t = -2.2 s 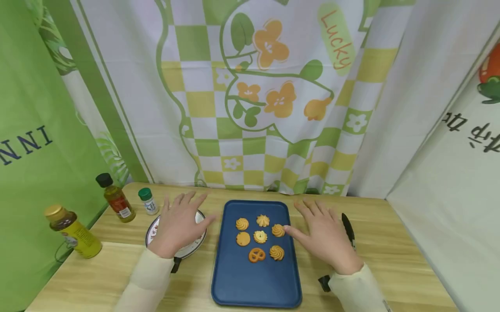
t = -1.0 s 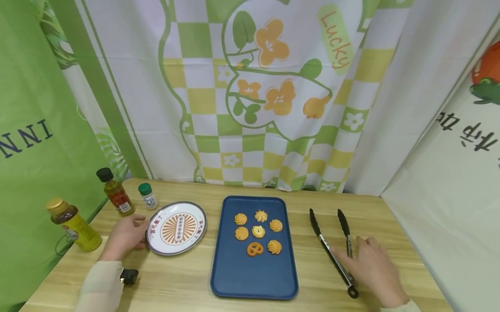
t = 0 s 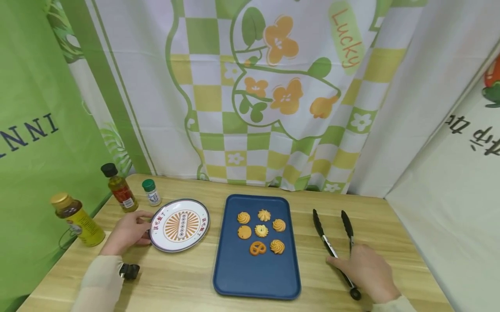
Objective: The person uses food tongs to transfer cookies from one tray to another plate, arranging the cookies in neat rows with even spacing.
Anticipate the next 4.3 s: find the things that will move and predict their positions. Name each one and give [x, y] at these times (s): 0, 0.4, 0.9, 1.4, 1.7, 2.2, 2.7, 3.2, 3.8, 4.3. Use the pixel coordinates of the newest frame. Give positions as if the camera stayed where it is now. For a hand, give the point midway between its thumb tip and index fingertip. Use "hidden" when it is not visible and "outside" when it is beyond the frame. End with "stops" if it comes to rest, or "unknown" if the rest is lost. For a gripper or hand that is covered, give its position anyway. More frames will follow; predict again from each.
black and steel food tongs: [340, 250] [339, 249] [339, 246] [331, 236] [315, 231] [287, 225] [274, 227] [270, 231] stops
right hand: [339, 260] [339, 258] [340, 255] [334, 238] [315, 228] [290, 223] [280, 227] [277, 231] stops

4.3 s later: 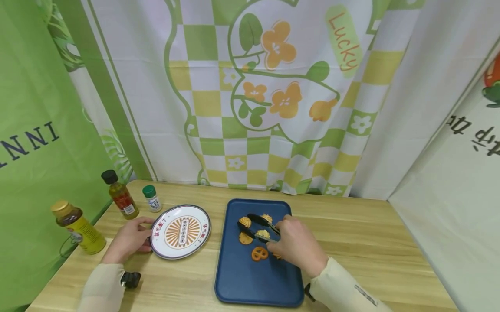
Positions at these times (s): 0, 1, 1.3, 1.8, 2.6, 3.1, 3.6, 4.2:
black and steel food tongs: [270, 235] [261, 229] [247, 226] [220, 226] [196, 225] [197, 226] [201, 227] [219, 234]
round swirl cookie: [245, 222] [236, 213] [221, 211] [196, 212] [174, 215] stops
right hand: [276, 237] [265, 230] [251, 228] [225, 227] [203, 231] [204, 232] [207, 231] [226, 236]

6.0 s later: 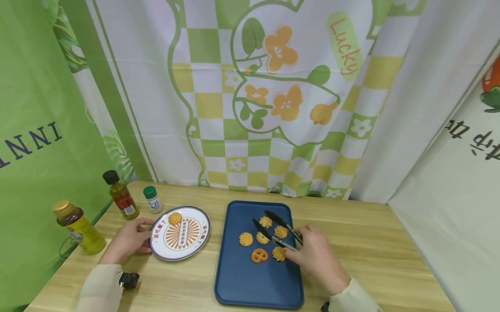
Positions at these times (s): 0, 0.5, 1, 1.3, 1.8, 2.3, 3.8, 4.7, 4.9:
black and steel food tongs: [287, 237] [289, 237] [289, 237] [290, 237] [287, 235] [279, 231] [217, 228] [212, 228] [209, 226]
ridged star-shaped cookie: [266, 222] [266, 222] [266, 220] [266, 220] [263, 218] [254, 214] [193, 216] [190, 219] [190, 220]
right hand: [292, 240] [296, 238] [296, 237] [295, 237] [292, 234] [285, 232] [224, 229] [221, 234] [219, 235]

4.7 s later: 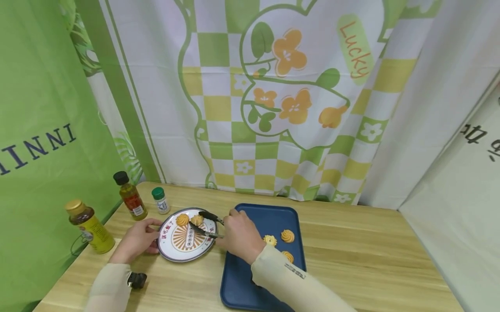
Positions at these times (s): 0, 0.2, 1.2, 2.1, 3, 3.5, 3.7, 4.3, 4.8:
black and steel food tongs: [219, 230] [216, 229] [241, 242] [279, 258] [281, 256] [281, 256] [281, 256] [278, 252] [282, 250]
right hand: [227, 237] [226, 237] [249, 246] [285, 261] [288, 259] [288, 257] [287, 256] [284, 253] [287, 252]

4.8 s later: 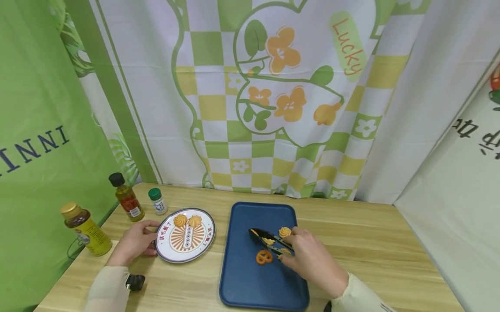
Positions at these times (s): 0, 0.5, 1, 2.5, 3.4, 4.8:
black and steel food tongs: [280, 247] [271, 241] [238, 235] [192, 238] [191, 236] [252, 244]
flat round cookie: [255, 233] [246, 228] [215, 223] [172, 230] stops
right hand: [284, 249] [277, 243] [244, 237] [201, 238] [202, 237] [258, 245]

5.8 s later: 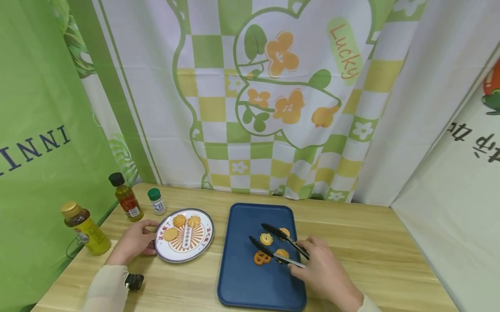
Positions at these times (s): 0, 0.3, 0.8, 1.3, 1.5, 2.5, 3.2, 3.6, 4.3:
black and steel food tongs: [287, 252] [294, 256] [294, 255] [294, 255] [293, 252] [253, 244] [220, 240] [211, 241] [211, 244]
pale yellow flower cookie: [266, 239] [266, 239] [266, 239] [266, 237] [264, 235] [226, 230] [193, 229] [186, 231] [185, 234]
right hand: [294, 254] [301, 258] [300, 257] [299, 256] [298, 253] [260, 246] [228, 241] [221, 243] [221, 246]

